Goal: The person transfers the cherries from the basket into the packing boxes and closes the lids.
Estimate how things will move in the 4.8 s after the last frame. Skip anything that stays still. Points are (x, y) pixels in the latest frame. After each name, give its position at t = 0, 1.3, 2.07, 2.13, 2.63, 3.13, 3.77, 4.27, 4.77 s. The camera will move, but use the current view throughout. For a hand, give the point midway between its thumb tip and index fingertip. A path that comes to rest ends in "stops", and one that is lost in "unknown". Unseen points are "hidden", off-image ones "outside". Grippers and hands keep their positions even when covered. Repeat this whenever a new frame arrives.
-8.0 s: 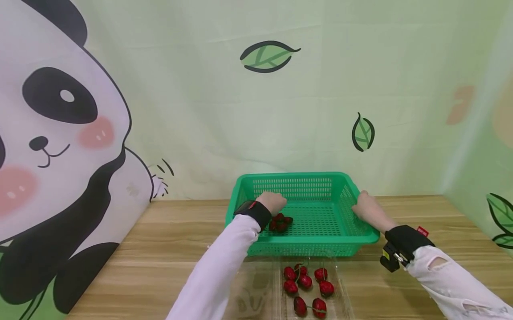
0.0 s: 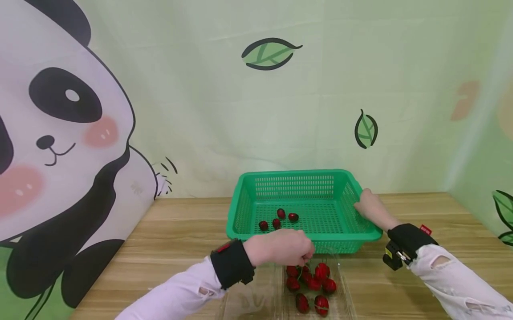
pair of red cherries: (312, 278) (313, 287) stops
left hand: (296, 254) (295, 266) (303, 245) (302, 240) (289, 213) (279, 202) (280, 198) (282, 201) (281, 207)

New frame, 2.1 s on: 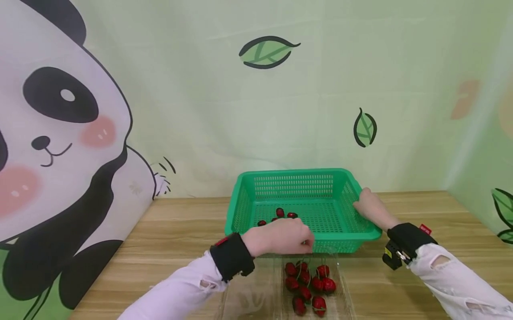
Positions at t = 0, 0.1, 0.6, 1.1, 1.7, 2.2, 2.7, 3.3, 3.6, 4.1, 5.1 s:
left hand: (302, 245) (301, 239) (288, 213) (278, 201) (279, 198) (281, 201) (280, 206) (283, 209) (284, 209) (279, 215) (281, 216)

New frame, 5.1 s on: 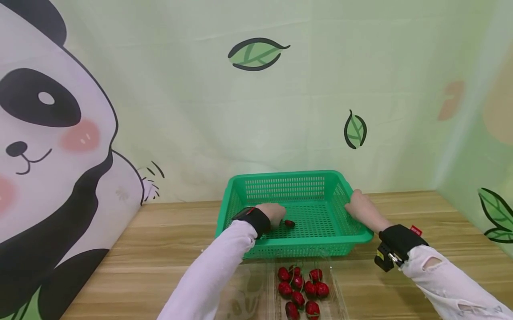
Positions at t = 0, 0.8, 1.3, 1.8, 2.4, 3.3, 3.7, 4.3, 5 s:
pair of red cherries: (286, 222) (288, 224) (285, 220) (284, 212) (285, 203) (288, 197) (292, 199) (301, 205) (307, 223)
left hand: (273, 220) (274, 216) (273, 212) (268, 207) (266, 199) (269, 193) (272, 193) (278, 200) (284, 220)

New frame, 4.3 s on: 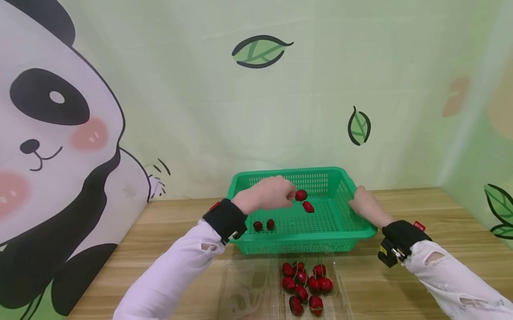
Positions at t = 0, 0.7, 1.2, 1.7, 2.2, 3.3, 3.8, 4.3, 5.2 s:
pair of red cherries: (305, 201) (311, 219) (316, 232) (320, 249) (322, 273) (326, 299) (327, 305) stops
left hand: (282, 196) (288, 216) (291, 227) (295, 242) (298, 260) (303, 279) (309, 285) (313, 270) (289, 223)

